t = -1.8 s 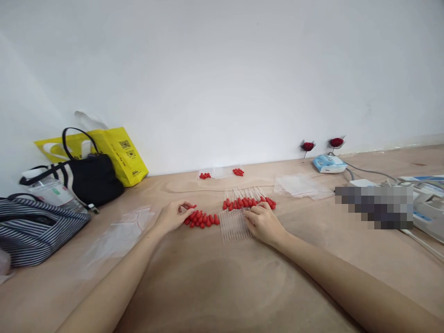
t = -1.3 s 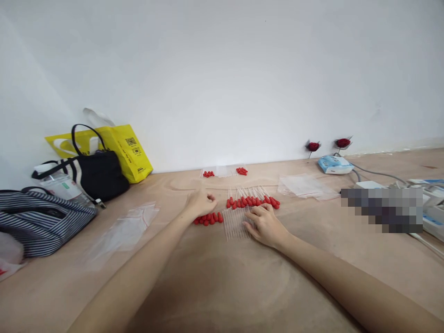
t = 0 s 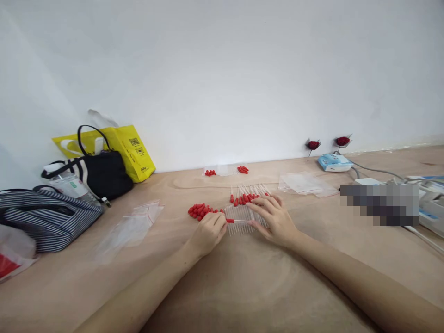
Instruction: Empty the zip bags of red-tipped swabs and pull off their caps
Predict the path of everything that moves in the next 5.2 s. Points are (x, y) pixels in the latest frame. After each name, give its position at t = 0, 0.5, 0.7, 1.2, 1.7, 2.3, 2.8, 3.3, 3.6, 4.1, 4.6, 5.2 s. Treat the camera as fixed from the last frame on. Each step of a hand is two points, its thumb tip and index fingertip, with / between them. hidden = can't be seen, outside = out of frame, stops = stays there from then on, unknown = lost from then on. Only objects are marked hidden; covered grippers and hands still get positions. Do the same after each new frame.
red rubber cap: (230, 221) (238, 228) (237, 229) (229, 227) (208, 204) (206, 199) hidden hidden hidden hidden hidden hidden
clear dropper tube: (242, 222) (245, 229) (244, 230) (252, 222) (254, 205) (248, 213) hidden hidden hidden hidden hidden hidden
red rubber cap: (232, 199) (232, 199) (232, 199) (232, 199) (232, 199) (232, 199) (232, 199) (229, 208) (226, 214) (231, 225) (233, 231) (233, 233)
clear dropper tube: (232, 191) (232, 191) (232, 191) (232, 191) (232, 191) (232, 191) (232, 191) (227, 187) (238, 209) (241, 224) (238, 229) (239, 231)
left hand: (227, 223)/(226, 228) (237, 231)/(242, 222) (236, 229)/(238, 229) (228, 227)/(232, 228) (207, 207)/(208, 200) (213, 202)/(209, 201) (229, 197)/(223, 202) (230, 195)/(227, 197) (224, 216)/(224, 220) (232, 229)/(235, 222) (231, 230)/(232, 232) (230, 232)/(236, 233)
right hand: (251, 222)/(248, 207) (247, 228)/(242, 227) (247, 230)/(244, 230) (256, 224)/(251, 222) (260, 210)/(255, 208) (247, 214)/(248, 218) (241, 221)/(246, 218) (243, 221)/(247, 212) (259, 216)/(257, 202) (244, 225)/(239, 223) (245, 229)/(240, 229) (250, 232)/(241, 231)

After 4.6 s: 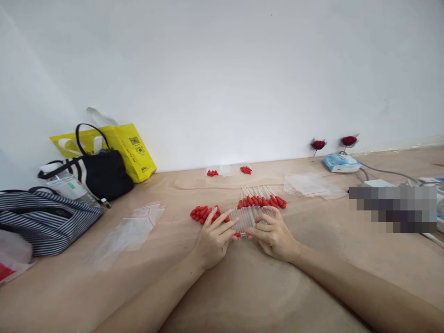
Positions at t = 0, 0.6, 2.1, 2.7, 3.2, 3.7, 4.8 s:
red rubber cap: (237, 235) (238, 238) (211, 205) hidden hidden hidden hidden
clear dropper tube: (244, 235) (245, 237) (246, 214) hidden hidden hidden hidden
red rubber cap: (240, 205) (240, 205) (240, 205) (240, 205) (242, 203) (230, 199) (239, 234)
clear dropper tube: hidden (241, 194) (241, 194) (241, 194) (244, 193) (236, 189) (247, 233)
left hand: (235, 235)/(237, 236) (235, 237)/(241, 237) (211, 200)/(210, 190) (223, 197)/(220, 201) (241, 202)/(237, 205) (232, 195)/(227, 201) (240, 234)/(245, 227)
right hand: (251, 234)/(245, 233) (255, 237)/(247, 236) (248, 216)/(247, 218) (243, 220)/(246, 215) (259, 254)/(254, 221) (253, 237)/(252, 223) (253, 234)/(244, 229)

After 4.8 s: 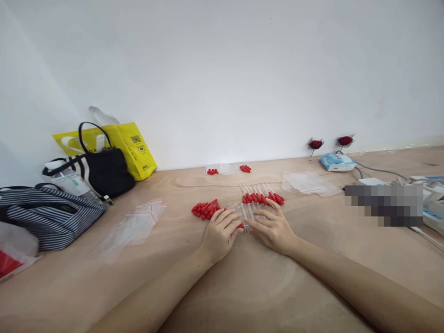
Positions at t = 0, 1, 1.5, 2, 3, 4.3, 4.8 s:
red rubber cap: (240, 226) (219, 212) (192, 203) (201, 205) hidden hidden hidden
clear dropper tube: (247, 226) (254, 207) (252, 205) (247, 212) hidden hidden hidden
red rubber cap: hidden hidden hidden hidden (249, 192) (255, 228) (253, 231)
clear dropper tube: hidden hidden hidden hidden (244, 187) (246, 230) (244, 232)
left hand: (241, 228)/(245, 222) (216, 217)/(221, 209) (194, 207)/(190, 206) (208, 203)/(207, 203) (233, 228)/(233, 227) (242, 232)/(244, 228) (241, 230)/(239, 233)
right hand: (253, 228)/(244, 224) (263, 214)/(256, 209) (255, 207)/(252, 208) (251, 211)/(247, 208) (247, 193)/(250, 195) (256, 227)/(255, 229) (255, 232)/(253, 231)

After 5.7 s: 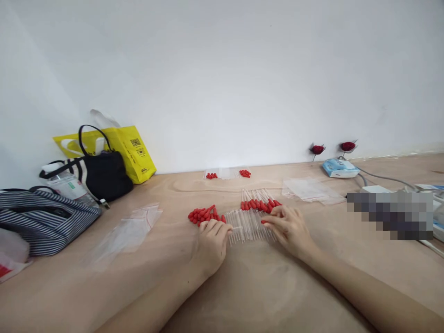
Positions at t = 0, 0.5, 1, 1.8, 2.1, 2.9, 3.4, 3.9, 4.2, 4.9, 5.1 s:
red rubber cap: (266, 223) (274, 218) (271, 219) (271, 219) (271, 219) hidden hidden hidden hidden hidden hidden
clear dropper tube: (234, 228) (232, 217) (233, 223) hidden hidden hidden hidden hidden hidden hidden hidden
red rubber cap: hidden hidden hidden hidden (254, 210) (236, 232) (237, 237) (233, 234) (211, 209) (187, 220) (190, 222)
clear dropper tube: hidden hidden hidden hidden (261, 211) (244, 232) (245, 237) (248, 228) (255, 213) (247, 218) hidden
left hand: (228, 231)/(232, 233) (229, 220)/(231, 219) (234, 219)/(235, 218) (234, 231)/(236, 225) (257, 210)/(260, 215) (237, 235)/(239, 230) (239, 238)/(236, 238) (230, 234)/(234, 232) (206, 215)/(211, 207) (188, 223)/(188, 225) (189, 224)/(185, 225)
right hand: (269, 224)/(265, 222) (276, 220)/(275, 221) (279, 212)/(278, 214) (272, 207)/(275, 214) (270, 205)/(269, 214) (248, 232)/(243, 226) (249, 237)/(246, 236) (255, 231)/(250, 227) (263, 222)/(255, 217) (246, 220)/(247, 219) (241, 227)/(246, 221)

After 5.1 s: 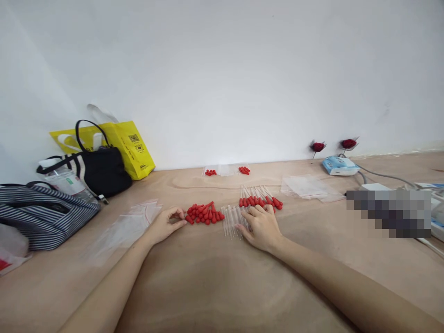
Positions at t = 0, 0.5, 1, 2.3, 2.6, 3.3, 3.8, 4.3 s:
red rubber cap: hidden hidden (266, 205) (247, 232) (246, 234) (266, 213) (270, 216) (271, 216)
clear dropper tube: hidden hidden (262, 194) (239, 234) (238, 235) (227, 221) (221, 218) (230, 217)
left hand: (187, 221)/(183, 222) (198, 218)/(197, 219) (221, 233)/(222, 235) (236, 232)/(237, 233) (235, 232)/(236, 234) (223, 226)/(226, 224) (221, 213)/(224, 209) (227, 213)/(228, 214)
right hand: (238, 224)/(243, 218) (252, 209)/(254, 208) (258, 203)/(261, 205) (249, 234)/(248, 234) (251, 236)/(249, 237) (268, 217)/(265, 215) (278, 213)/(281, 215) (272, 213)/(277, 217)

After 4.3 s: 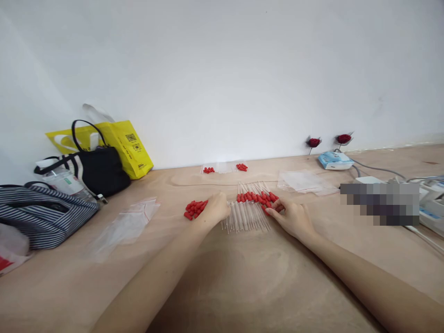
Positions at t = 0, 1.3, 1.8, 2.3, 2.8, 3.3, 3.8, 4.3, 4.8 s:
red rubber cap: hidden (272, 198) (249, 208) (243, 225) (243, 227) (240, 230) (257, 217) (270, 205) (270, 210)
clear dropper tube: hidden (265, 190) (237, 204) (231, 227) (233, 228) (233, 231) (217, 221) (219, 201) (232, 208)
left hand: (224, 209)/(226, 210) (224, 225)/(225, 220) (220, 218)/(221, 205) (229, 224)/(233, 221) (232, 228)/(233, 227) (230, 227)/(229, 231) (217, 223)/(219, 228) (218, 205)/(222, 208) (231, 207)/(234, 205)
right hand: (269, 208)/(274, 211) (269, 196)/(275, 201) (254, 213)/(255, 213) (247, 228)/(247, 229) (241, 228)/(240, 225) (244, 231)/(242, 233) (254, 221)/(252, 223) (272, 204)/(273, 203) (272, 206)/(274, 212)

